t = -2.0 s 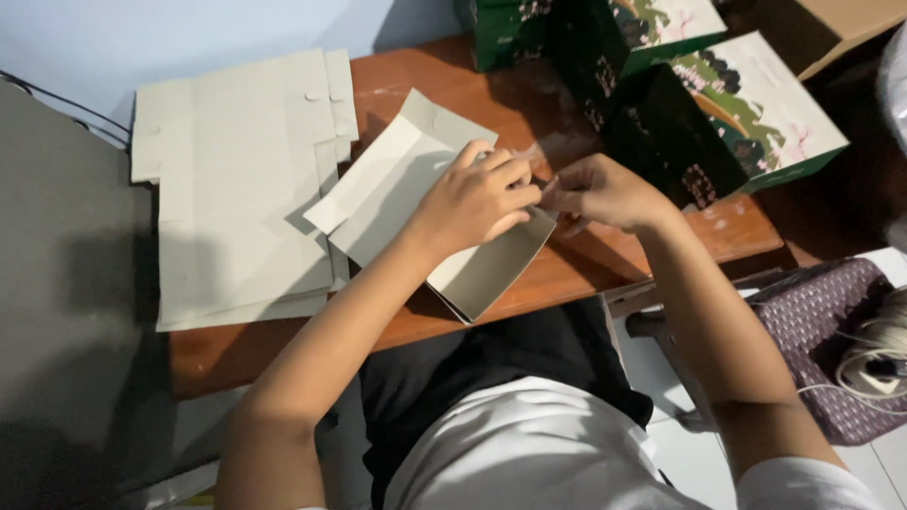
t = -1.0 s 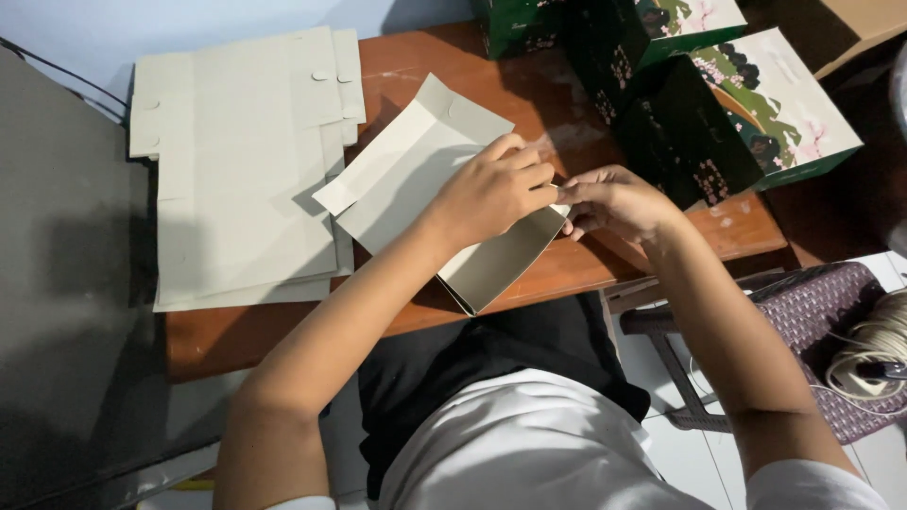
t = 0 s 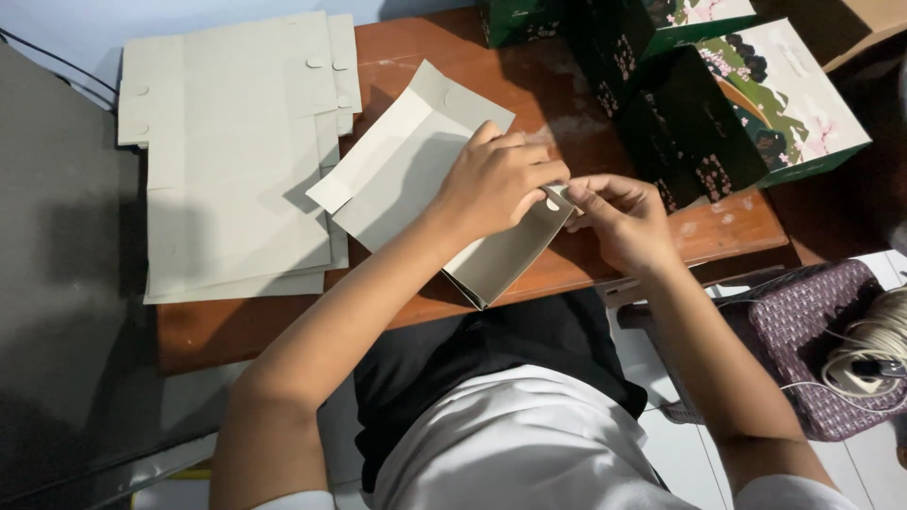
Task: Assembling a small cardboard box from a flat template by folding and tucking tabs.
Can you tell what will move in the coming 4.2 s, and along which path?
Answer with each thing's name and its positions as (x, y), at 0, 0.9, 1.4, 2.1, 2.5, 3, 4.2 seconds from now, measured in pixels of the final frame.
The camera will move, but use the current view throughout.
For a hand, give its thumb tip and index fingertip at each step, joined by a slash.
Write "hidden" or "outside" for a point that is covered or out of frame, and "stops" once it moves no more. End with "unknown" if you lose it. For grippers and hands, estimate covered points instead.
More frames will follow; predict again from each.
left hand: (540, 196)/(569, 170) (561, 218)/(561, 202) (584, 204)/(560, 203) (558, 213)/(571, 189) (533, 190)/(548, 176) (537, 193)/(540, 185) (543, 190)/(544, 185)
right hand: (571, 189)/(569, 186) (568, 207)/(562, 209) (566, 217)/(563, 227) (570, 218)/(565, 215) (565, 204)/(565, 195) (565, 204)/(561, 194) (563, 187)/(553, 196)

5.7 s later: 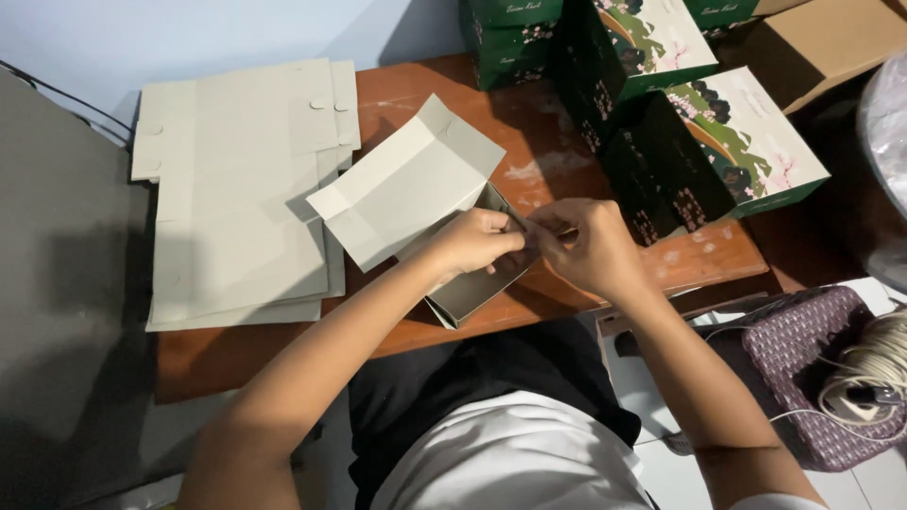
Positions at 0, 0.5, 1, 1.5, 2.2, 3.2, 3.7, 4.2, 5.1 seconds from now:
small green cardboard box with hinged lid and pale interior: (437, 213) (431, 214) (422, 216) (426, 218) (429, 194) stops
left hand: (530, 242)/(523, 248) (514, 241)/(520, 242) (513, 227)/(526, 207) (522, 214)/(522, 209) (460, 268)/(457, 280) (448, 280)/(459, 286) (441, 274)/(459, 285) (452, 277)/(461, 286) (458, 281)/(464, 286)
right hand: (532, 230)/(525, 219) (537, 230)/(531, 217) (531, 236)/(539, 222) (542, 212)/(553, 197) (485, 281)/(484, 274) (479, 277)/(482, 280) (474, 280)/(479, 273) (477, 283)/(487, 273) (478, 283)/(486, 279)

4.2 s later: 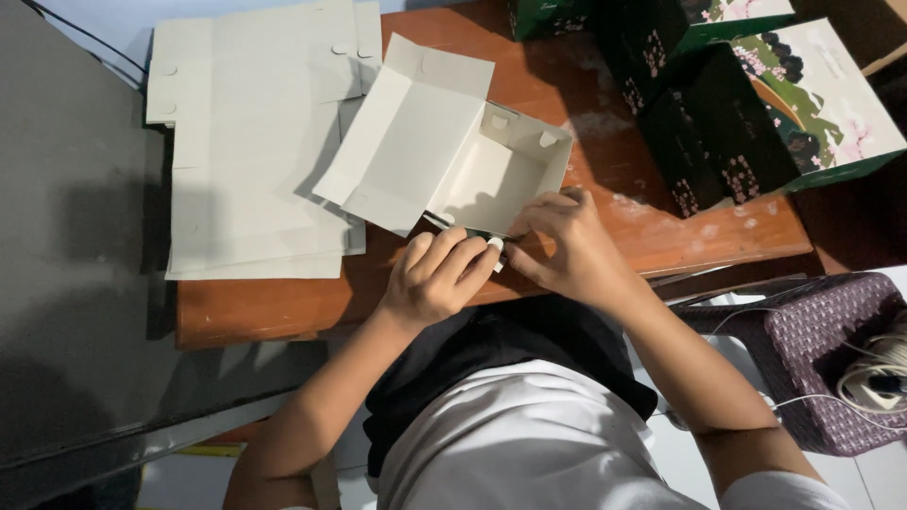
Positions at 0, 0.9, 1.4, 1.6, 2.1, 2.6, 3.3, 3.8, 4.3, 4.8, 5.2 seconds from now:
left hand: (485, 242)/(492, 252) (490, 247)/(495, 253) (492, 243)/(493, 253) (492, 246)/(496, 253) (496, 245)/(494, 259) (486, 251)/(493, 230) (501, 252)/(495, 254) (498, 253)/(501, 241) (502, 257)/(504, 239) (500, 240)/(498, 256) (491, 239)/(483, 258)
right hand: (505, 251)/(516, 241) (507, 250)/(516, 246) (514, 252)/(509, 245) (506, 257)/(501, 240) (518, 252)/(501, 242) (513, 272)/(506, 241) (520, 240)/(507, 235) (510, 237)/(516, 241) (516, 231)/(519, 232) (530, 212)/(516, 196) (554, 132)/(560, 150)

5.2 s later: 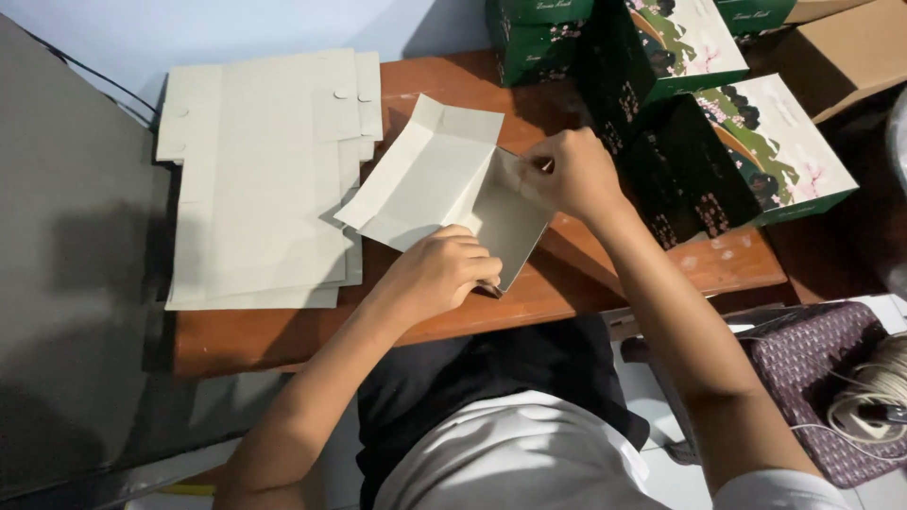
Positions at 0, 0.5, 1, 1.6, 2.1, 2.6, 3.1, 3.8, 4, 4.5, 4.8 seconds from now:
small green cardboard box with hinged lid and pale interior: (462, 195) (473, 197) (478, 196) (458, 168) (449, 135) (443, 145) (445, 148) (443, 154) (444, 153) (440, 143) (438, 148)
left hand: (483, 267)/(476, 286) (457, 265)/(448, 280) (410, 157)/(388, 147) (388, 160)/(298, 115) (529, 125)/(515, 101) (509, 142)/(509, 136) (514, 144)/(507, 149) (518, 146)/(509, 151) (521, 146)/(518, 148) (516, 139)/(509, 128) (509, 137)/(515, 124)
right hand: (541, 168)/(547, 185) (552, 182)/(566, 201) (524, 107)/(529, 116) (524, 115)/(537, 104) (530, 117)/(534, 121) (522, 134)/(522, 136) (518, 142)/(519, 147) (519, 141)/(523, 141) (518, 143)/(521, 141) (521, 131)/(520, 122) (517, 129)/(519, 124)

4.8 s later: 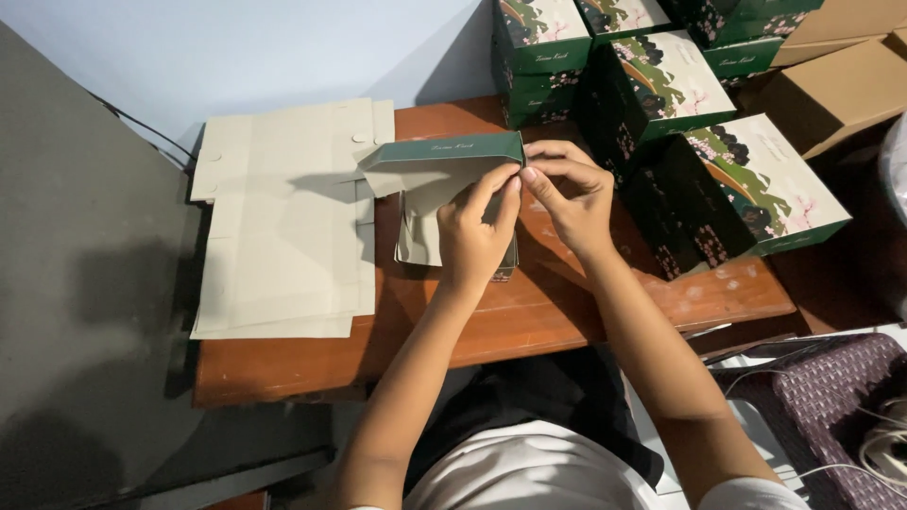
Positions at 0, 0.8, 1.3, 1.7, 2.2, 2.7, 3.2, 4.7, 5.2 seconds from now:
small green cardboard box with hinged lid and pale interior: (448, 188) (439, 179) (469, 164) (493, 172) (497, 185) (499, 187) (502, 187) stops
left hand: (514, 178)/(519, 166) (506, 161)/(507, 161) (540, 180)/(526, 175) (428, 148)/(438, 122) (430, 169)/(436, 134) (426, 195)/(413, 161) (453, 203)/(447, 208) (453, 202)/(443, 203) (455, 199)/(445, 212)
right hand: (521, 170)/(522, 165) (504, 189)/(526, 169) (521, 175)/(546, 119) (549, 155)/(553, 107) (540, 156)/(587, 116) (464, 207)/(462, 194) (465, 208)/(464, 207) stops

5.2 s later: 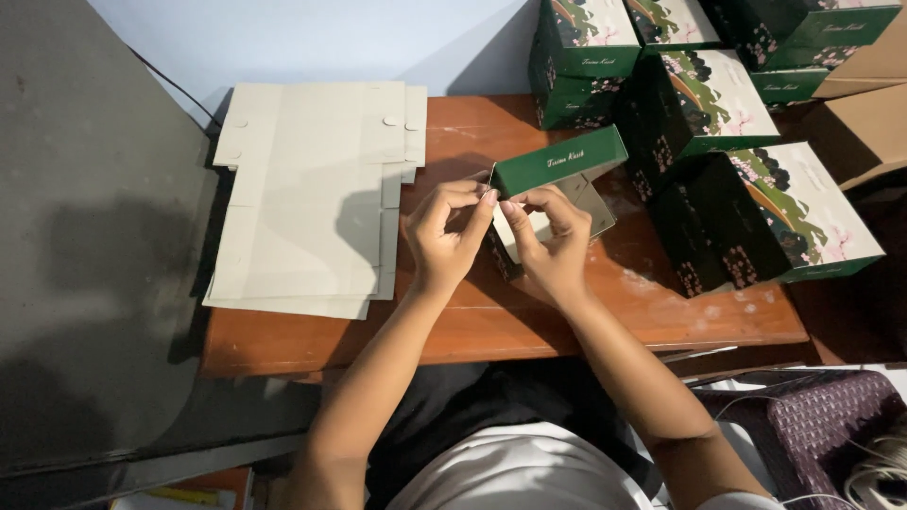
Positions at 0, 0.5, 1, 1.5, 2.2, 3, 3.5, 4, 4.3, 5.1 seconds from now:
small green cardboard box with hinged lid and pale interior: (547, 190) (542, 184) (536, 182) (538, 184) (542, 183) (539, 170) (530, 170) (532, 177) (529, 176) (508, 186)
left hand: (498, 190)/(486, 202) (491, 192)/(475, 208) (497, 195)/(479, 211) (497, 196)/(482, 203) (497, 196)/(486, 198) (499, 190)/(491, 186) (501, 208)/(530, 188) (523, 184)/(529, 187) (519, 190)/(525, 197) (516, 176)/(503, 204)
right hand: (502, 201)/(508, 200) (498, 202)/(508, 200) (496, 205)/(501, 199) (500, 205)/(507, 202) (505, 205)/(509, 197) (499, 177)/(497, 177) (507, 200)/(512, 205) (514, 207)/(523, 207) (511, 213)/(515, 209) (512, 268)/(523, 251)

